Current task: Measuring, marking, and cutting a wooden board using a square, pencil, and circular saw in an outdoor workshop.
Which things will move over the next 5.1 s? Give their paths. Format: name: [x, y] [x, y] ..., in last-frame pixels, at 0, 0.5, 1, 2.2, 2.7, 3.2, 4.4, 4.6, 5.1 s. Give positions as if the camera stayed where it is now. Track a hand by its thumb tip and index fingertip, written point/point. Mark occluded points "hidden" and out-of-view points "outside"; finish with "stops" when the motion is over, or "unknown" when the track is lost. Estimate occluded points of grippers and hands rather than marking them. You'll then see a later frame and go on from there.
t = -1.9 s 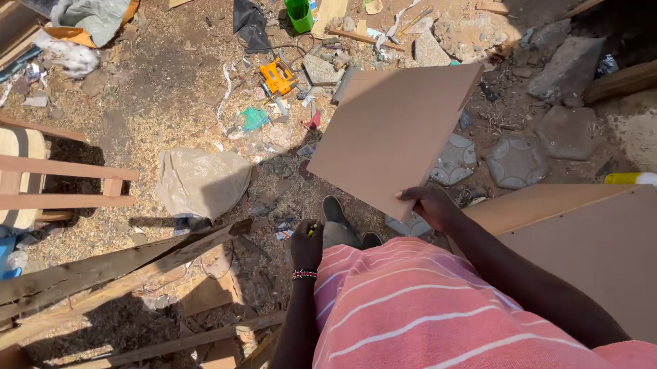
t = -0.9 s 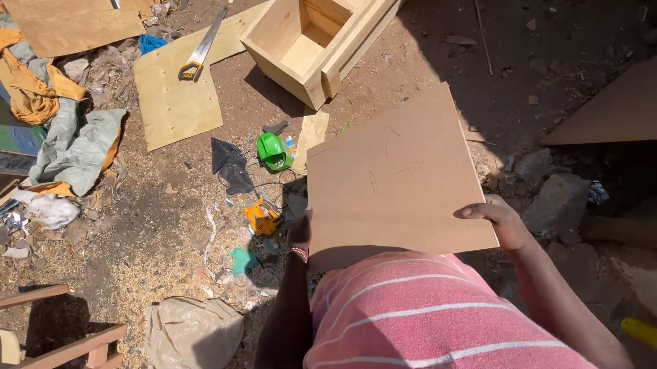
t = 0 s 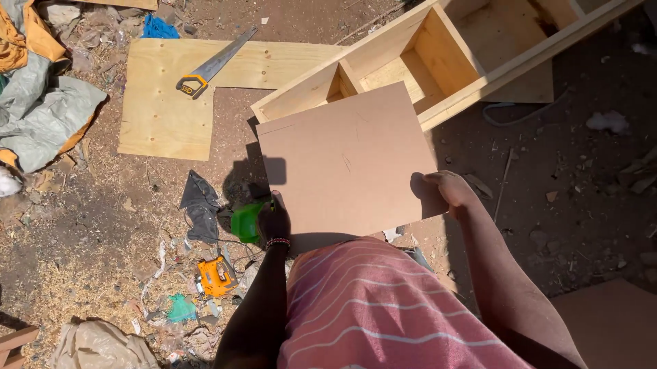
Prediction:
square brown MDF panel: [347, 164] [345, 116] [326, 119] [318, 118] [319, 115] [322, 113] [323, 113] stops
left hand: [277, 191]/[279, 204] [295, 147]/[297, 155] [292, 156]/[295, 163] [291, 156]/[290, 159] [293, 152]/[291, 156] [294, 148]/[286, 156] [314, 165]/[301, 165] [308, 177]/[296, 179] [311, 183]/[300, 182]
right hand: [423, 177]/[427, 174] [401, 115]/[408, 112] [374, 113]/[376, 109] [371, 116]/[379, 108] [369, 119]/[379, 110] stops

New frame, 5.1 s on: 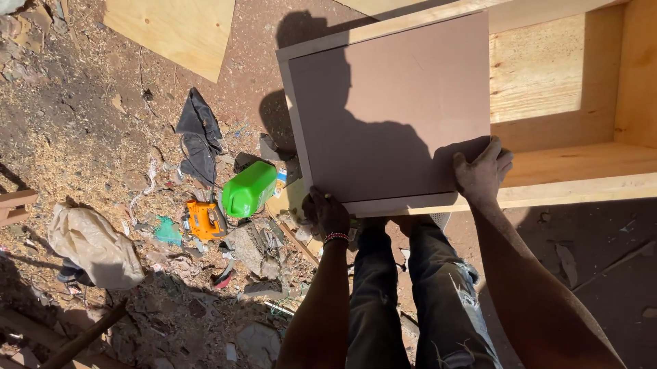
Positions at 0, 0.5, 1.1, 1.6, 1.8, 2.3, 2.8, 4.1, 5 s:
square brown MDF panel: [392, 111] [392, 113] [387, 116] [368, 141] [357, 162] [361, 154] [314, 238] outside outside
left hand: [329, 201]/[316, 190] [322, 157]/[305, 151] [297, 156]/[297, 160] [293, 202]/[290, 197] [296, 222]/[294, 223] [317, 210]/[318, 211] [235, 299]/[233, 287] outside outside
right hand: [456, 159]/[493, 141] [458, 146]/[485, 133] [462, 147]/[480, 133] [465, 158]/[473, 142] [452, 163]/[458, 153] [446, 165]/[442, 141] [431, 207]/[433, 207] outside outside

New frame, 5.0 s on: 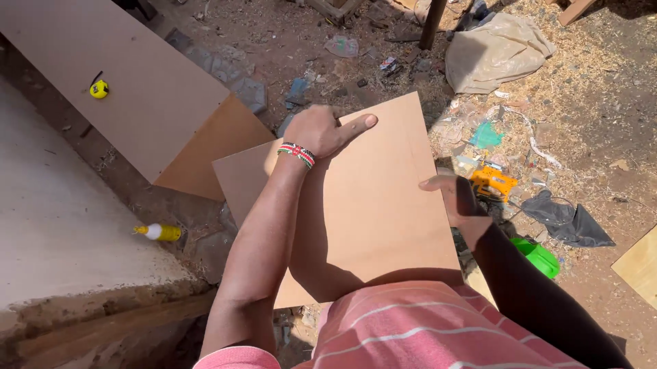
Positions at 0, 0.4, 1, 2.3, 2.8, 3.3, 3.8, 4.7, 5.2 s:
square brown MDF panel: [344, 205] [301, 138] [256, 112] [247, 112] [248, 110] [244, 103] [248, 94] [245, 90] [242, 94]
yellow pencil: [442, 152] [393, 72] [320, 22] [296, 1] [308, 24] [355, 84] [374, 80] [329, 37] outside
left hand: [375, 122]/[341, 138] [297, 54]/[282, 89] [265, 37]/[250, 66] [255, 32]/[243, 63] [253, 31]/[240, 62] [235, 31]/[221, 67] [232, 31]/[215, 65] [245, 17]/[228, 54] [253, 13]/[232, 48]
right hand: [441, 182]/[427, 169] [401, 71]/[409, 73] [329, 6]/[313, 24] [284, 11]/[286, 9] [299, 33]/[300, 31] [348, 92]/[347, 93] [364, 89]/[365, 90] [318, 45]/[321, 46] outside

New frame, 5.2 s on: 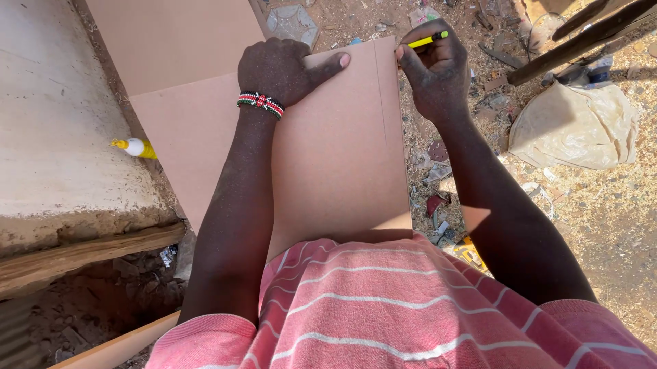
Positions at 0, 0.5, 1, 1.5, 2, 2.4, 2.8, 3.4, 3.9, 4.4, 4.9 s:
square brown MDF panel: [282, 154] [272, 149] [290, 150] [293, 141] [290, 53] [380, 15] [477, 40] [513, 72] [494, 77] stops
yellow pencil: [425, 41] [427, 209] hidden hidden hidden hidden hidden hidden outside outside outside
left hand: [346, 61]/[296, 77] [307, 46]/[268, 81] [310, 38]/[285, 65] [287, 22]/[271, 32] outside outside outside outside outside outside outside
right hand: [396, 46]/[406, 44] [416, 215]/[417, 208] [431, 177]/[413, 182] [342, 103]/[336, 109] outside outside outside [535, 6]/[535, 2] outside outside outside

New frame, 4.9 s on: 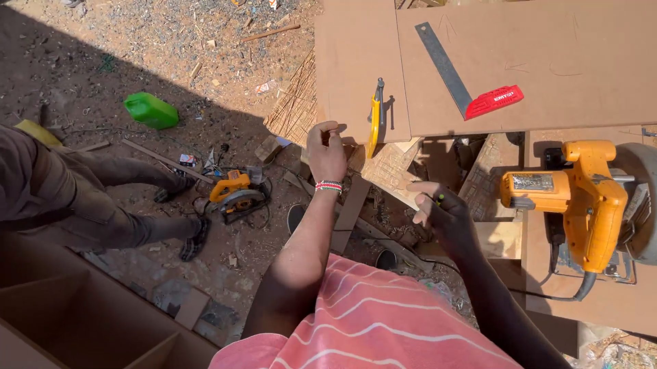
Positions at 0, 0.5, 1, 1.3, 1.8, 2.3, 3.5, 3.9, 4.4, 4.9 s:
yellow pencil: [439, 200] hidden hidden hidden hidden hidden hidden hidden hidden [407, 225]
yellow C-clamp: [376, 121] [386, 127] [284, 127] [264, 145] [259, 157] [258, 143] stops
orange circular saw: [590, 205] [590, 205] [590, 205] [590, 205] [590, 205] [590, 205] [575, 204] [490, 187] [356, 197] [357, 168]
narrow rectangular MDF board: [361, 67] [361, 69] [281, 63] [265, 70] stops
left hand: [338, 136]/[340, 124] [330, 124]/[330, 127] [251, 124]/[254, 127] [217, 113]/[219, 105] [252, 155]/[248, 135] [269, 77]/[273, 87] [613, 176]/[603, 200] [503, 185]/[505, 191] [354, 187]/[372, 192] [365, 148]/[380, 155]
right hand: [416, 197]/[412, 185] [373, 141]/[383, 154] [269, 139]/[280, 142] [258, 163]/[249, 157] [257, 203]/[249, 203] [244, 161]/[265, 166] [610, 290]/[568, 306] [485, 261]/[484, 269] [393, 251]/[418, 270] [396, 227]/[397, 243]

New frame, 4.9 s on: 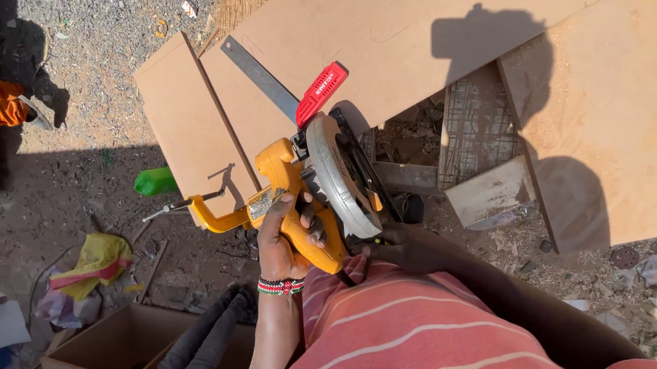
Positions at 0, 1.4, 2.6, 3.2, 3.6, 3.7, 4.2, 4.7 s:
yellow pencil: [378, 241] hidden [361, 112] [361, 114] [392, 136] [389, 152] [549, 152] outside
orange circular saw: [313, 190] [307, 191] [324, 186] [329, 185] [324, 185] [321, 182] [413, 148] [615, 104]
left hand: [286, 199]/[308, 195] [278, 194]/[303, 193] [294, 192]/[302, 216] [296, 193]/[305, 218] [296, 192]/[303, 214] [295, 192]/[302, 216] [442, 189]/[437, 201] outside
right hand: [364, 251]/[376, 262] [362, 163]/[365, 153] [351, 113]/[353, 116] [357, 117]/[353, 119] [376, 130]/[372, 135] [383, 172]/[375, 147] [485, 176]/[487, 152] outside

